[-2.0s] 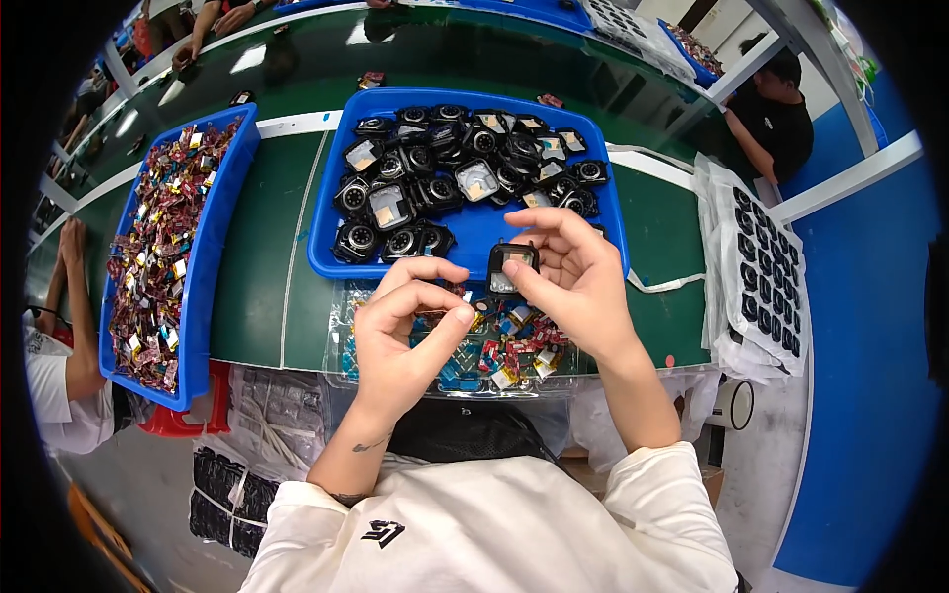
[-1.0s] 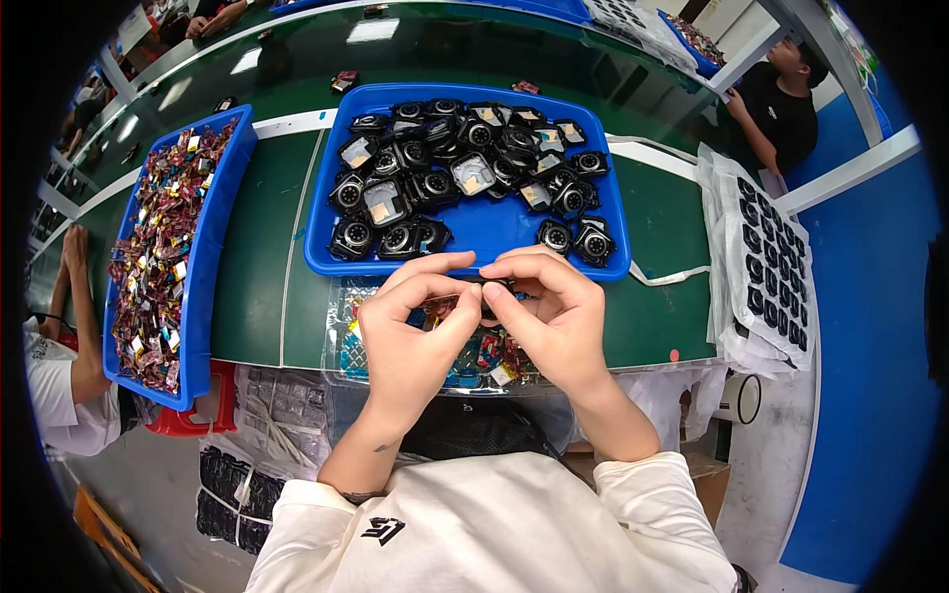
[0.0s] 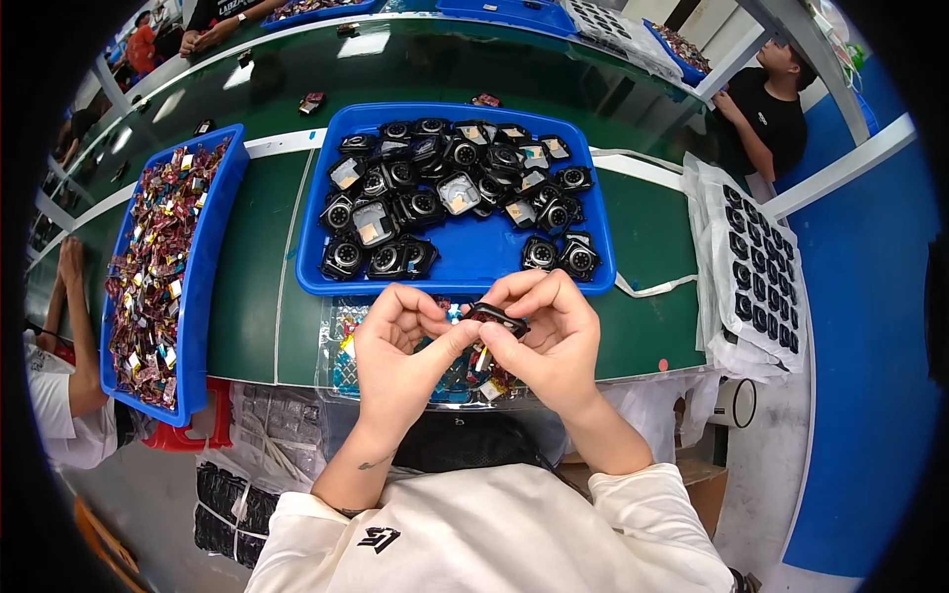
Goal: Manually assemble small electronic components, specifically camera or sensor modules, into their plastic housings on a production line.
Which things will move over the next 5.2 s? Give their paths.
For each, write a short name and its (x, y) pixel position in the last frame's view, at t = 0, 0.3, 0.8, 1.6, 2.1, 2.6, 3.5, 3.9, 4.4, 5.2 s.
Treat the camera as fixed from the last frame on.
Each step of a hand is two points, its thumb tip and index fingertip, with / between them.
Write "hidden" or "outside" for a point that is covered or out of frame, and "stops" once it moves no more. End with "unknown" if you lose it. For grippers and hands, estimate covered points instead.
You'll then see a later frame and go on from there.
black square watch housing: (500, 317) (513, 276) (632, 129) (586, 113) stops
red circuit board with battery: (473, 322) (506, 283) (627, 123) (589, 103) stops
black square watch housing: (540, 254) (540, 254) (540, 254) (540, 254) (552, 262) (535, 291) (528, 258) stops
red circuit board with battery: hidden hidden hidden hidden hidden hidden (481, 349) (489, 343) (499, 358) (497, 338)
left hand: (470, 323)/(443, 321) (477, 332)/(455, 323) (479, 336)/(470, 349) (455, 328)/(453, 360) (458, 319)/(456, 348) (469, 335)/(468, 323) (471, 350)/(464, 340) (474, 349)/(467, 338) (476, 370)/(483, 349) (479, 347)/(463, 340)
right hand: (485, 329)/(514, 310) (516, 277)/(524, 261) (635, 133)/(639, 138) (526, 307)/(534, 303) (547, 266)/(562, 251) (538, 310)/(543, 298) (474, 373)/(485, 358) (503, 344)/(504, 334) (506, 345)/(509, 334) (521, 331)/(516, 318)

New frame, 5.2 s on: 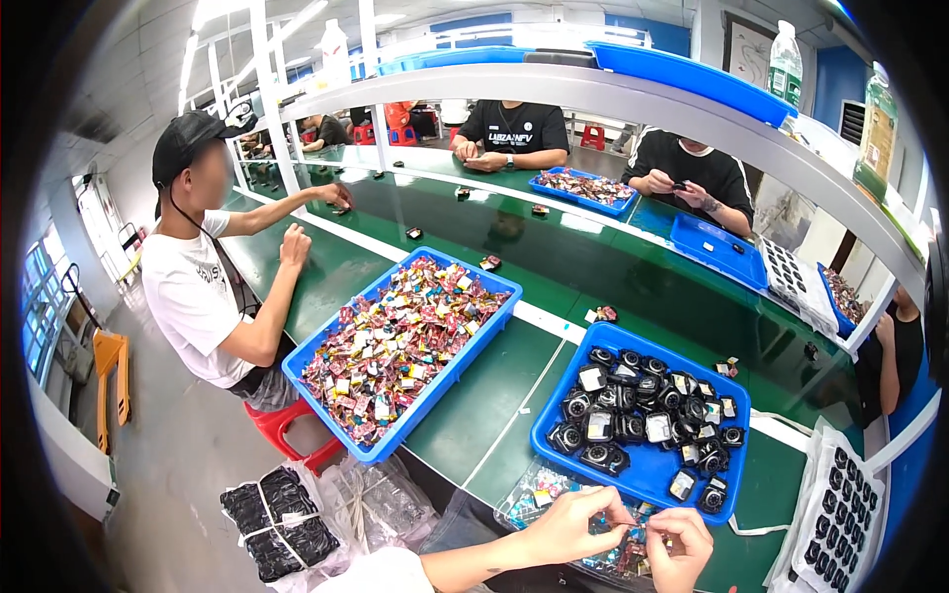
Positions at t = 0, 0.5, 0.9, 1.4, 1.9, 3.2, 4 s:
black square watch housing: (682, 485) (682, 485) (682, 485) (682, 485) (671, 474) (652, 503) (645, 508)
red circuit board with battery: (639, 529) (634, 534) (647, 546) (628, 529) (608, 528) (626, 523) (611, 507)
left hand: (625, 530)/(617, 522) (636, 544)/(642, 523) (640, 548)/(641, 542) (608, 534)/(607, 530) (607, 535)/(606, 533) (622, 529)/(622, 524) (621, 515)/(618, 511)
right hand: (655, 531)/(658, 520) (648, 529)/(654, 527) (657, 543)/(660, 551) (639, 538)/(649, 532) (669, 484)/(691, 483) (667, 499)/(657, 482) (634, 520)/(639, 493)

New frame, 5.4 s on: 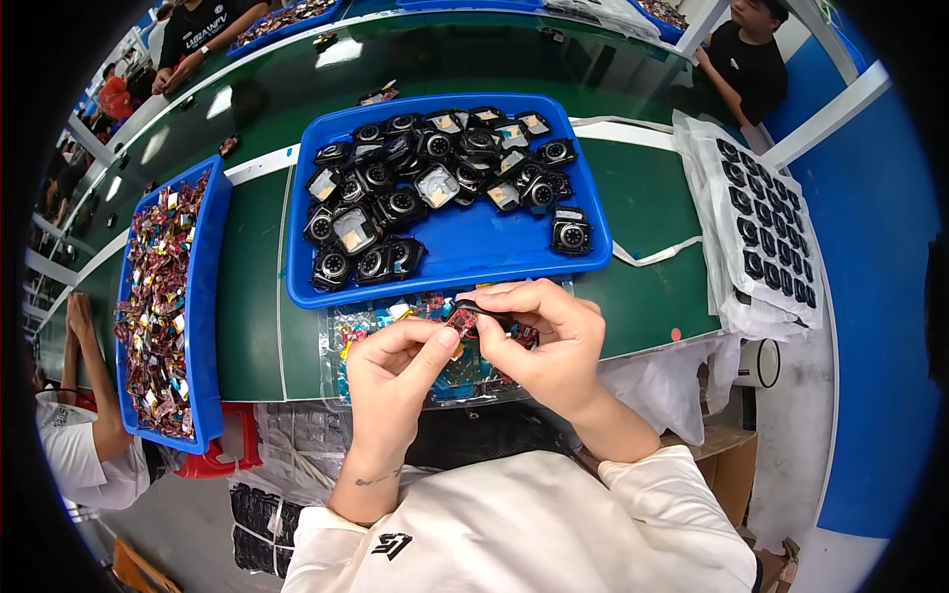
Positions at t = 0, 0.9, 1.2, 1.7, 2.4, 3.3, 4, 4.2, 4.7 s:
black square watch housing: (483, 314) (647, 76) (569, 61) (408, 88) stops
red circuit board with battery: (463, 320) (664, 82) (570, 67) (428, 89) stops
left hand: (451, 337)/(456, 335) (420, 487)/(431, 465) (421, 483)/(429, 456) (453, 493)/(450, 458) (454, 494)/(449, 458) (452, 476)/(448, 458) (343, 455)/(358, 451) (398, 440)/(399, 427) (395, 470)/(399, 458)
right hand: (480, 319)/(482, 298) (596, 112)/(593, 102) (560, 79)/(561, 76) (573, 72)/(572, 71) (528, 210)/(519, 200) (439, 457)/(401, 422) (450, 469)/(424, 448) (453, 471)/(427, 449) (450, 461)/(429, 434)

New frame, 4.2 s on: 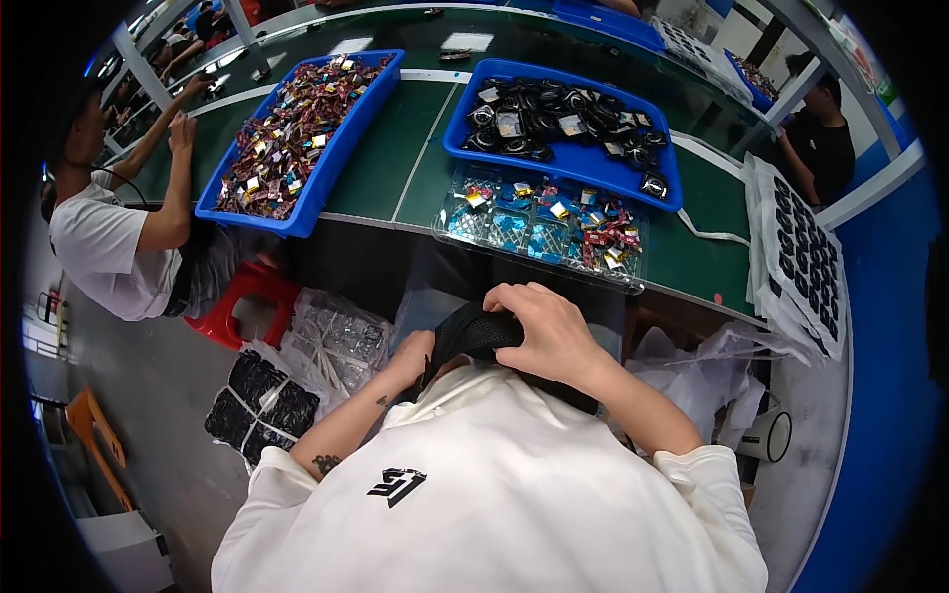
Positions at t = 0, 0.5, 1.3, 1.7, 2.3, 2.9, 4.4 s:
red circuit board with battery: (476, 194) (476, 194) (476, 194) (476, 194) (476, 194) (480, 197) (600, 136)
left hand: (440, 347)/(445, 339) (429, 366)/(439, 355) (477, 389)/(503, 375) (403, 387)/(426, 381) (455, 197)/(472, 186) (481, 208)/(483, 201) (586, 141)/(595, 128)
right hand: (506, 345)/(496, 308) (507, 338)/(502, 299) (501, 339)/(493, 299) (489, 333)/(481, 295) (479, 356)/(469, 321) (485, 355)/(467, 285) (614, 158)/(616, 152)

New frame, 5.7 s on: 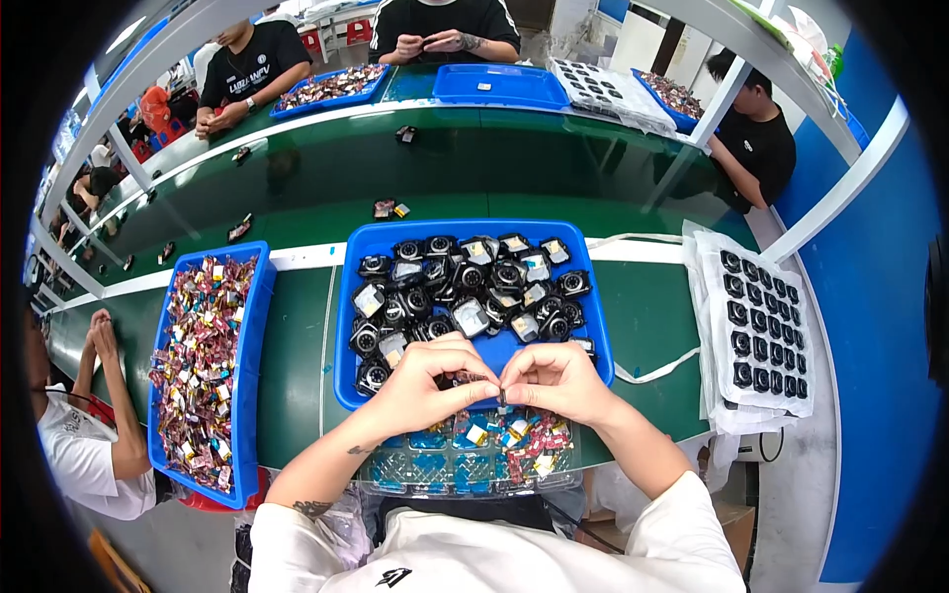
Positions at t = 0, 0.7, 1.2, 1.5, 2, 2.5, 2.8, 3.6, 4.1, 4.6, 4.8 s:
red circuit board with battery: (482, 387) (442, 354) (413, 330) (417, 334) (427, 344) (430, 348) (427, 347) (444, 328) (468, 332) (467, 333) (472, 339)
black square watch housing: (470, 316) (470, 316) (470, 316) (470, 312) (476, 327) (472, 339) (467, 338) (477, 325) stops
left hand: (492, 392)/(494, 383) (466, 357)/(466, 350) (441, 320)/(441, 318) (447, 325)/(445, 320) (456, 338)/(453, 334) (458, 343)/(456, 339) (454, 342)/(451, 338) (449, 334)/(446, 321) (464, 341)/(466, 334) (457, 335)/(454, 320) (464, 328)/(460, 313)
right hand: (507, 398)/(504, 388) (521, 395)/(525, 388) (502, 409)/(488, 385) (478, 323)/(483, 300) (475, 340)/(461, 321) (465, 350)/(456, 341) (463, 350)/(452, 336) (481, 316)/(467, 315) (484, 322)/(474, 304) (481, 328)/(467, 310) (477, 325)/(469, 305)

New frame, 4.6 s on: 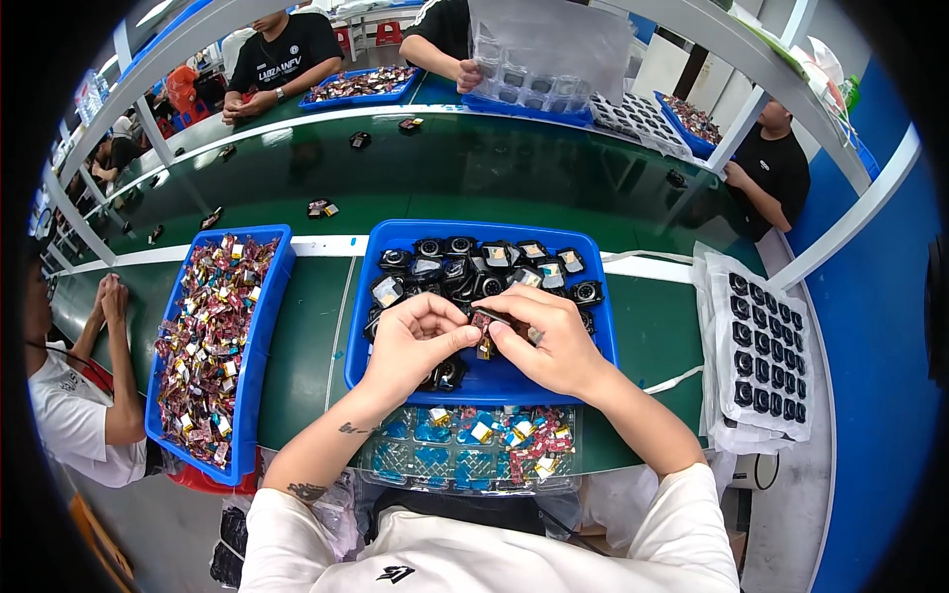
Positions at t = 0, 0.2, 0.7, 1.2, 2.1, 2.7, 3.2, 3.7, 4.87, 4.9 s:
red circuit board with battery: (483, 328) (489, 335) (466, 201) (441, 201) (370, 202) stops
black square watch housing: (494, 317) (499, 316) (460, 193) (438, 194) (377, 201) stops
red circuit board with battery: hidden hidden hidden hidden hidden (451, 441) (463, 374) (473, 364) (453, 327) (453, 327)
left hand: (471, 331)/(470, 317) (480, 325)/(476, 311) (456, 196)/(439, 190) (466, 221)/(462, 214) (458, 324)/(464, 319) (466, 331)/(470, 327) (465, 362)/(481, 341) (467, 356)/(468, 344) (444, 328)/(440, 328) (443, 328)/(439, 329)
right hand: (496, 326)/(483, 307) (493, 322)/(486, 303) (531, 292)/(528, 267) (467, 422)/(464, 410) (468, 416)/(456, 403) (466, 424)/(448, 410) (478, 366)/(470, 362) (480, 340)/(474, 350) (470, 348)/(473, 347) (469, 347)/(473, 347)

